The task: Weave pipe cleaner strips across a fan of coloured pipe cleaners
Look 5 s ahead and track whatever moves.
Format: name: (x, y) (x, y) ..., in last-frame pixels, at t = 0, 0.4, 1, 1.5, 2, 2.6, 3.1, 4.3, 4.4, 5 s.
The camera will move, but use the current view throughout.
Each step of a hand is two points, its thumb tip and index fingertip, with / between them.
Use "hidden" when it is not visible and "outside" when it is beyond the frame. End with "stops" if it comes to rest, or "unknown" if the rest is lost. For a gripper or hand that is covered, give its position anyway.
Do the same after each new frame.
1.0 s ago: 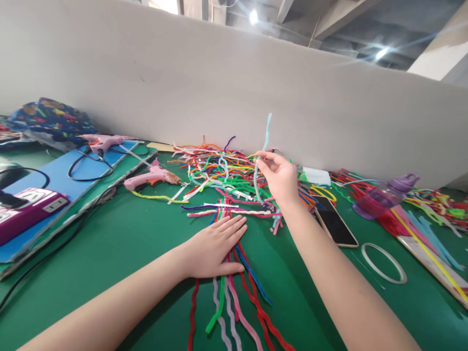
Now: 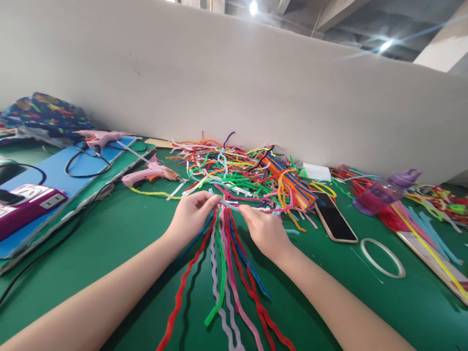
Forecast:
light blue pipe cleaner: (245, 207) (236, 207) (237, 193) (280, 217) (278, 218) (278, 218) (279, 211) (274, 210) stops
left hand: (221, 196)/(217, 209) (230, 208)/(230, 211) (232, 225)/(234, 225) (232, 224)/(231, 225) (229, 230)/(232, 225) (229, 230)/(235, 223) (229, 231)/(234, 224) (228, 227)/(231, 226) (228, 227)/(231, 227) (228, 228)/(234, 223)
right hand: (245, 215)/(237, 210) (237, 219)/(233, 209) (239, 198)/(233, 204) (244, 205)/(238, 207) (238, 206)/(236, 203) (236, 204)/(234, 205) (237, 211)/(233, 211) stops

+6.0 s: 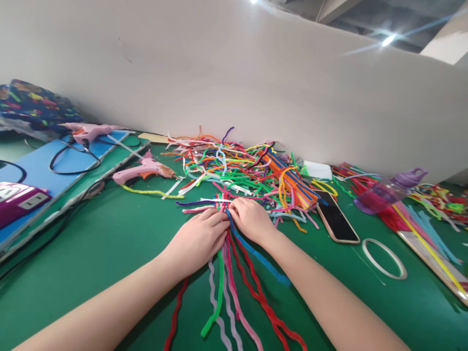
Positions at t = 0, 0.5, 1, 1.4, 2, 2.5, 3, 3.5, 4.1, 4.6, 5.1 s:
left hand: (227, 231)/(232, 228) (227, 230)/(229, 229) (226, 230)/(229, 230) (224, 226)/(226, 226) (223, 228)/(223, 230) (224, 231)/(225, 233) (224, 226)/(225, 230) (225, 226)/(228, 228) (222, 228)/(231, 230) (217, 230)/(230, 228) (216, 229)/(230, 227)
right hand: (232, 209)/(232, 211) (234, 210)/(234, 212) (234, 209)/(233, 211) (234, 208)/(232, 210) (227, 220)/(224, 213) (229, 226)/(222, 212) (229, 227)/(224, 215) (229, 223)/(226, 211) (235, 211)/(235, 213) (232, 211)/(232, 214) (231, 211)/(228, 211)

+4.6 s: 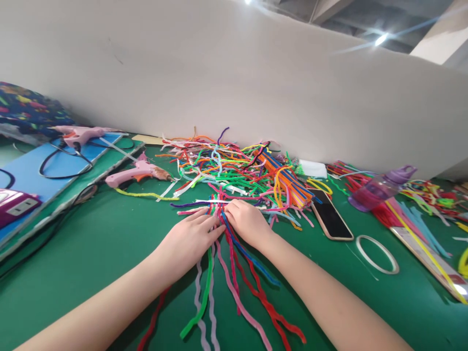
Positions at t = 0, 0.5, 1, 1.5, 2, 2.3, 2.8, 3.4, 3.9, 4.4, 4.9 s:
light blue pipe cleaner: (268, 213) (268, 212) (266, 212) (267, 212) (268, 213) (267, 212) (267, 210) (266, 208) (260, 210) stops
left hand: (212, 231)/(225, 229) (210, 231)/(225, 228) (215, 228)/(216, 229) (213, 226)/(214, 227) (217, 216)/(213, 221) (216, 215)/(214, 219) (212, 213)/(209, 217) (211, 208)/(209, 212) (212, 209)/(208, 213) (215, 210)/(212, 213) (215, 232)/(208, 239)
right hand: (227, 212)/(227, 214) (226, 211)/(222, 212) (223, 226)/(216, 215) (231, 239)/(218, 214) (227, 236)/(216, 213) (223, 226)/(218, 214) (222, 227)/(219, 213) (224, 209)/(220, 207) (218, 220)/(217, 214) (220, 220)/(216, 215) (222, 220)/(214, 216)

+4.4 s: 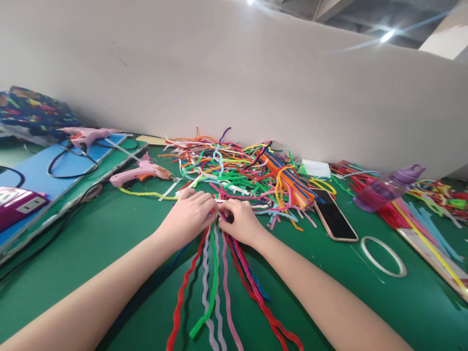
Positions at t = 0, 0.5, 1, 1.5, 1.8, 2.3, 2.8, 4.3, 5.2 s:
left hand: (217, 209)/(213, 213) (216, 231)/(209, 239) (211, 230)/(207, 235) (220, 234)/(208, 237) (219, 235)/(206, 240) (210, 236)/(208, 241) (210, 232)/(206, 237) (216, 231)/(215, 230) (214, 225)/(210, 223)
right hand: (222, 220)/(217, 215) (223, 220)/(216, 216) (223, 218)/(214, 217) (216, 220)/(212, 216) (220, 220)/(214, 220) (222, 222)/(216, 222) (220, 221)/(215, 222) (220, 219)/(213, 219) (220, 234)/(215, 221)

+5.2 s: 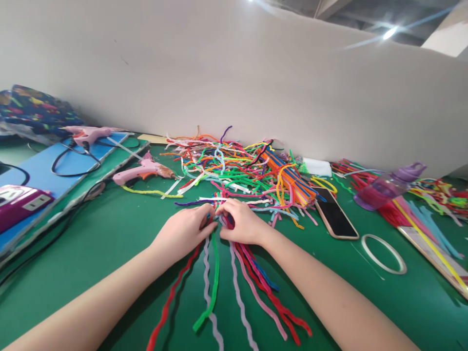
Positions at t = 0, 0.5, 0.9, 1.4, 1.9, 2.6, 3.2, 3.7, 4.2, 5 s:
left hand: (216, 222)/(212, 220) (215, 218)/(212, 221) (212, 213)/(209, 217) (210, 213)/(207, 217) (211, 213)/(208, 216) (217, 222)/(211, 220) (210, 231)/(205, 236) (206, 228)/(202, 234) (211, 226)/(207, 231) (210, 219)/(209, 220)
right hand: (222, 231)/(217, 218) (219, 223)/(217, 212) (219, 224)/(218, 212) (220, 223)/(218, 212) (215, 221)/(217, 214) (220, 220)/(217, 216) (223, 219)/(217, 217) (223, 219)/(219, 218) (222, 219)/(217, 216) (221, 225)/(216, 215)

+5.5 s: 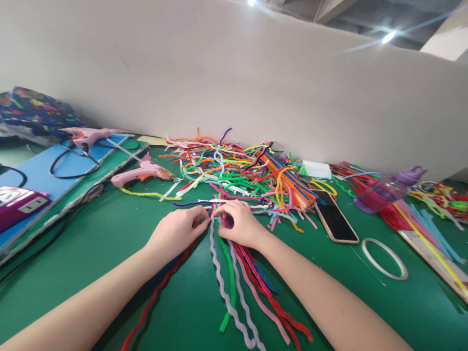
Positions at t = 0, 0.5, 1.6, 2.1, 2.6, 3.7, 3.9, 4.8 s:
left hand: (209, 220)/(205, 224) (212, 223)/(205, 224) (212, 226)/(206, 225) (211, 226)/(206, 225) (211, 226)/(206, 225) (210, 251)/(209, 226) (215, 236)/(206, 227) (204, 230)/(198, 233)
right hand: (220, 228)/(214, 218) (218, 230)/(214, 218) (219, 235)/(215, 218) (219, 240)/(214, 218) (225, 240)/(216, 220) (230, 252)/(214, 217) (219, 238)/(214, 219) (214, 222)/(213, 221)

